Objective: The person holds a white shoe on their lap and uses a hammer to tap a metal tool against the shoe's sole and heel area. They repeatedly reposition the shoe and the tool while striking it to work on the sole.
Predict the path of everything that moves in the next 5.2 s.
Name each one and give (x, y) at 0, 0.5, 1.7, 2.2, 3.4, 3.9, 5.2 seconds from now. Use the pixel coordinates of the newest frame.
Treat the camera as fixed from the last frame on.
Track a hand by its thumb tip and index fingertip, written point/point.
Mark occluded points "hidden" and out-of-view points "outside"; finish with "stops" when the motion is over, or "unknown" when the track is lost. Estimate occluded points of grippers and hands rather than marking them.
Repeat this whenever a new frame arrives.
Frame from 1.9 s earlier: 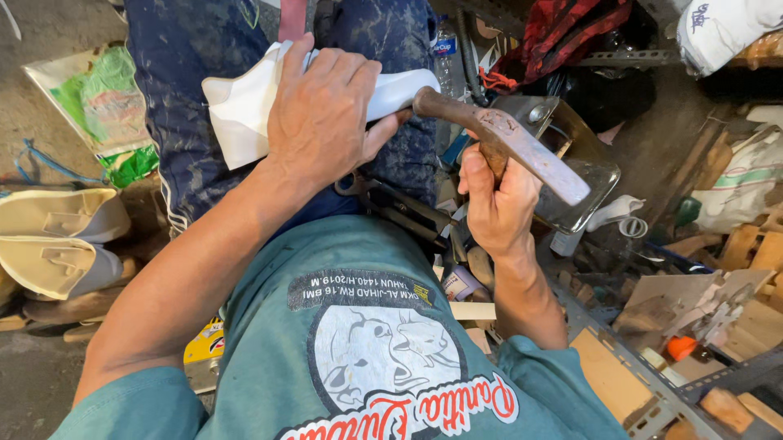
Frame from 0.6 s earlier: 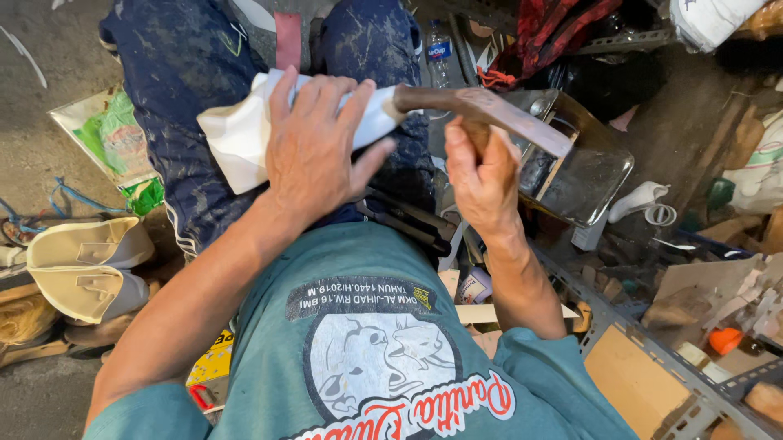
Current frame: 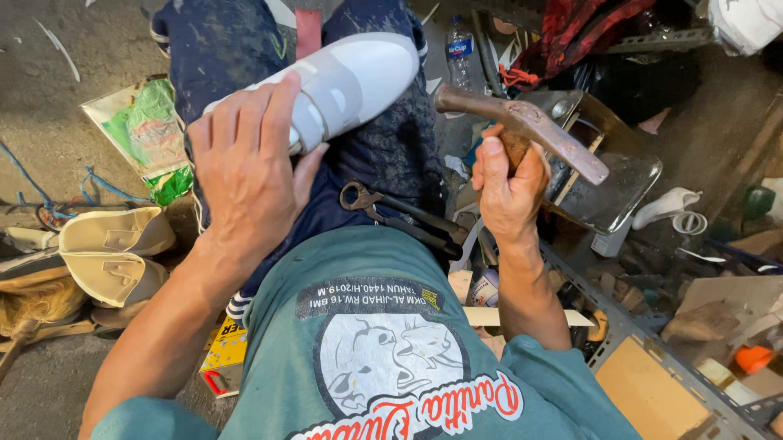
white shoe with velcro straps: (312, 100) (323, 90) (315, 101) (291, 103) (289, 102) (293, 98) (287, 93)
rusty cobbler's hammer: (520, 125) (463, 73) hidden hidden hidden hidden hidden
left hand: (325, 149)/(301, 96) (346, 131)/(306, 86) (366, 218)/(352, 190) (301, 144)/(279, 97) (242, 81)/(319, 63) (250, 81)/(308, 62) (243, 77)/(312, 60)
right hand: (496, 148)/(487, 143) (437, 98)/(441, 82) outside/(529, 18) outside (405, 9)/outside (407, 9)/outside (419, 202)/(427, 199)

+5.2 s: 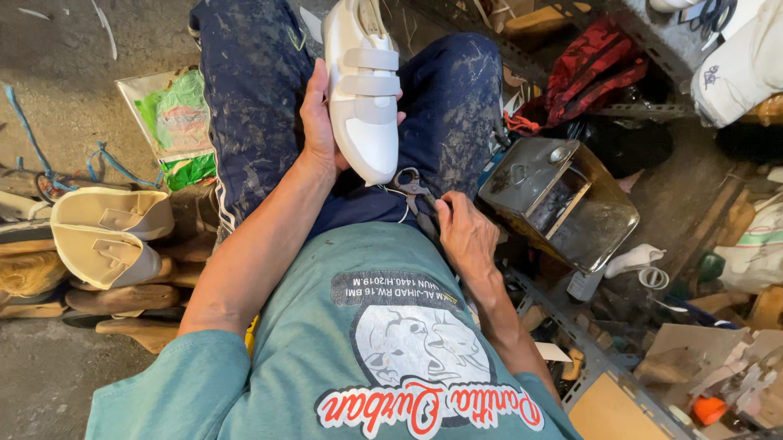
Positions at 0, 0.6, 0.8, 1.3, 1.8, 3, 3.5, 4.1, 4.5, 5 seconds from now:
white shoe with velcro straps: (363, 88) (365, 91) (402, 96) (428, 102) (457, 12) outside (509, 31) (464, 27) (455, 39) (467, 47)
metal pincers with dark handles: (422, 202) (505, 226) (483, 184) (453, 189) (423, 115) (457, 71) (550, 126) (472, 169) (464, 161) (500, 153)
left hand: (320, 69)/(378, 68) (328, 68)/(386, 69) (343, 135)/(415, 162) (431, 78)/(428, 40) (366, 32)/outside (419, 3)/outside (478, 116)/(503, 57) (414, 89)/outside (426, 93)/(440, 29) (461, 92)/(477, 25)
right hand: (442, 211)/(448, 210) (512, 232)/(471, 208) (467, 206)/(446, 202) (441, 210)/(422, 199) (420, 160)/(401, 157) (462, 124)/(427, 112) (601, 161)/(565, 114) (474, 200)/(462, 165) (466, 205)/(422, 179) (491, 196)/(478, 186)

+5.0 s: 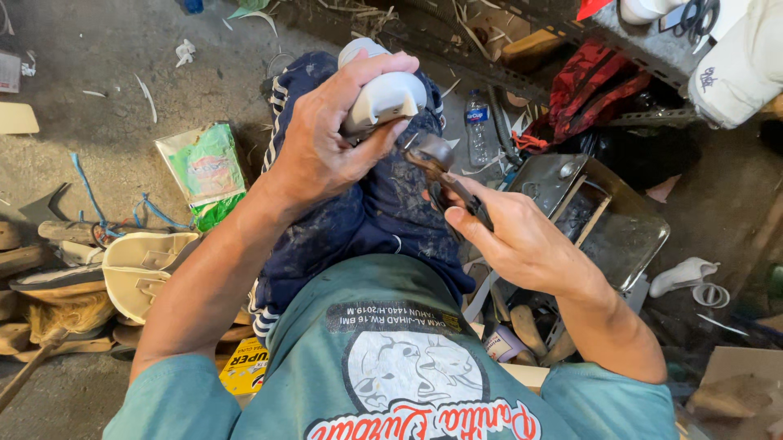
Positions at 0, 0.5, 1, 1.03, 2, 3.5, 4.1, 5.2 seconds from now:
white shoe with velcro straps: (382, 93) (363, 93) (390, 113) (394, 115) (400, 119) (375, 96) (365, 75) (369, 98)
metal pincers with dark handles: (447, 178) (408, 176) (464, 218) (466, 220) (478, 221) (433, 190) (428, 157) (433, 198)
left hand: (406, 127)/(404, 70) (384, 133)/(378, 76) (405, 167)/(423, 127) (406, 168)/(424, 130) (417, 164)/(441, 147) (388, 147)/(391, 103) (376, 127)/(379, 66) (374, 141)/(398, 101)
right hand: (452, 219)/(445, 210) (424, 213)/(386, 190) (477, 248)/(444, 258) (478, 252)/(449, 257) (484, 253)/(467, 229) (435, 219)/(416, 228) (427, 173)/(429, 158) (453, 216)/(446, 184)

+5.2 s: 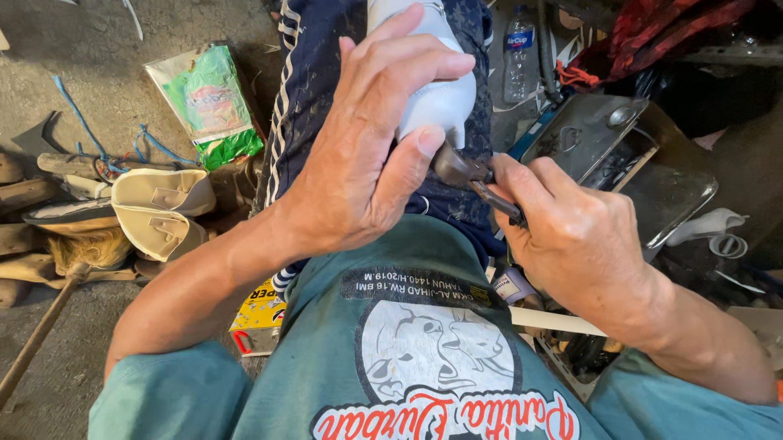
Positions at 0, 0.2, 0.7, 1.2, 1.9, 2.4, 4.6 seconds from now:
white shoe with velcro straps: (426, 73) (417, 75) (426, 75) (413, 82) (410, 75) (405, 112) outside
metal pincers with dark handles: (480, 181) (464, 163) (487, 144) (471, 175) (452, 137) (429, 170) (453, 208)
left hand: (431, 140)/(464, 75) (422, 126)/(452, 73) (424, 131)/(454, 84) (417, 152)/(440, 91) (405, 115)/(419, 58) (402, 151)/(409, 100) (465, 24)/outside
right hand: (501, 204)/(499, 166) (489, 184)/(486, 154) (515, 192)/(505, 153) (486, 188)/(497, 172) (469, 148)/(472, 141) (455, 184)/(457, 171) unknown

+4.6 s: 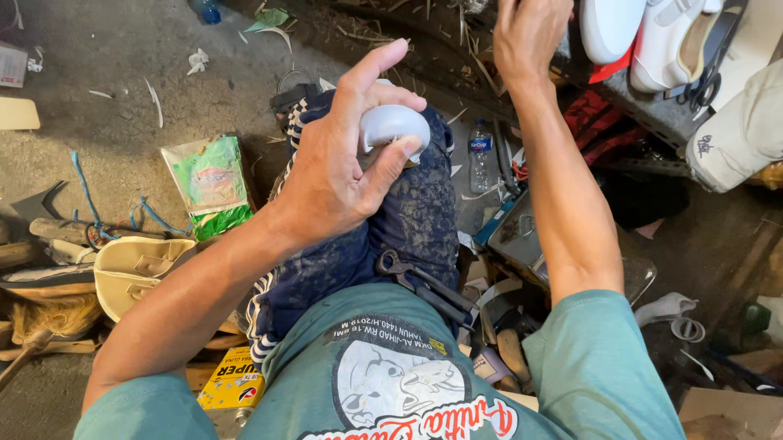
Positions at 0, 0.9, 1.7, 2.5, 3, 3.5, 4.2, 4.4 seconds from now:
white shoe with velcro straps: (391, 125) (415, 130) (391, 127) (397, 124) (363, 197) (358, 188) (353, 193) (369, 189)
rusty cobbler's hammer: hidden (608, 146) (524, 150) (515, 138) (436, 187) (437, 219) (395, 177) (511, 219)
left hand: (416, 147)/(393, 59) (431, 158)/(424, 61) (404, 153)/(389, 54) (401, 147)/(379, 47) (349, 186)/(319, 148) (345, 182)/(311, 139) (348, 183)/(322, 137) (369, 196)/(348, 147)

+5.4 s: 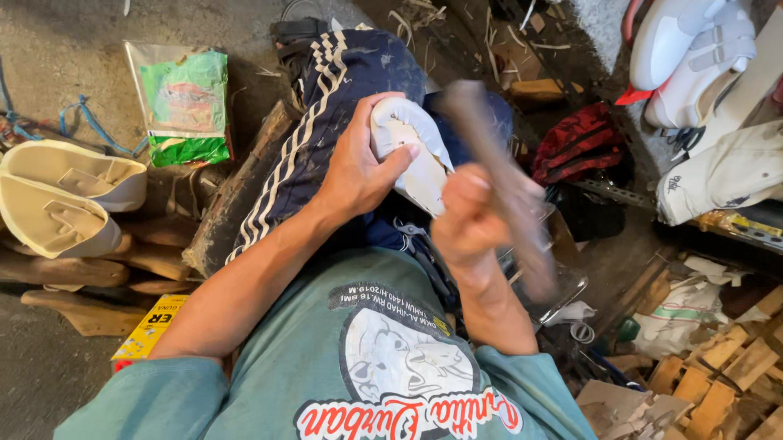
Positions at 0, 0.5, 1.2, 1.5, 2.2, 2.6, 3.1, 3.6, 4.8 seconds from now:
white shoe with velcro straps: (414, 153) (443, 198) (463, 191) (457, 181) (424, 173) (417, 173) (409, 163) (409, 160) (389, 148)
rusty cobbler's hammer: (504, 189) (568, 211) (545, 234) (539, 234) (499, 231) (497, 214) (494, 195) hidden hidden
metal pincers with dark handles: (428, 254) (428, 254) (428, 254) (428, 254) (428, 254) (428, 254) (428, 254) (428, 254) (455, 238)
left hand: (413, 161)/(397, 103) (459, 224)/(467, 154) (478, 225)/(482, 147) (473, 217)/(475, 138) (424, 196)/(415, 106) (414, 188)/(400, 98) (399, 171)/(391, 88) (374, 148)/(400, 90) (362, 117)/(403, 100)
right hand: (472, 183)/(456, 187) (544, 226)/(534, 209) (538, 246)/(537, 223) (532, 236)/(530, 218) (483, 244)/(476, 230) (481, 227)/(473, 215) (478, 211)/(480, 192) unknown

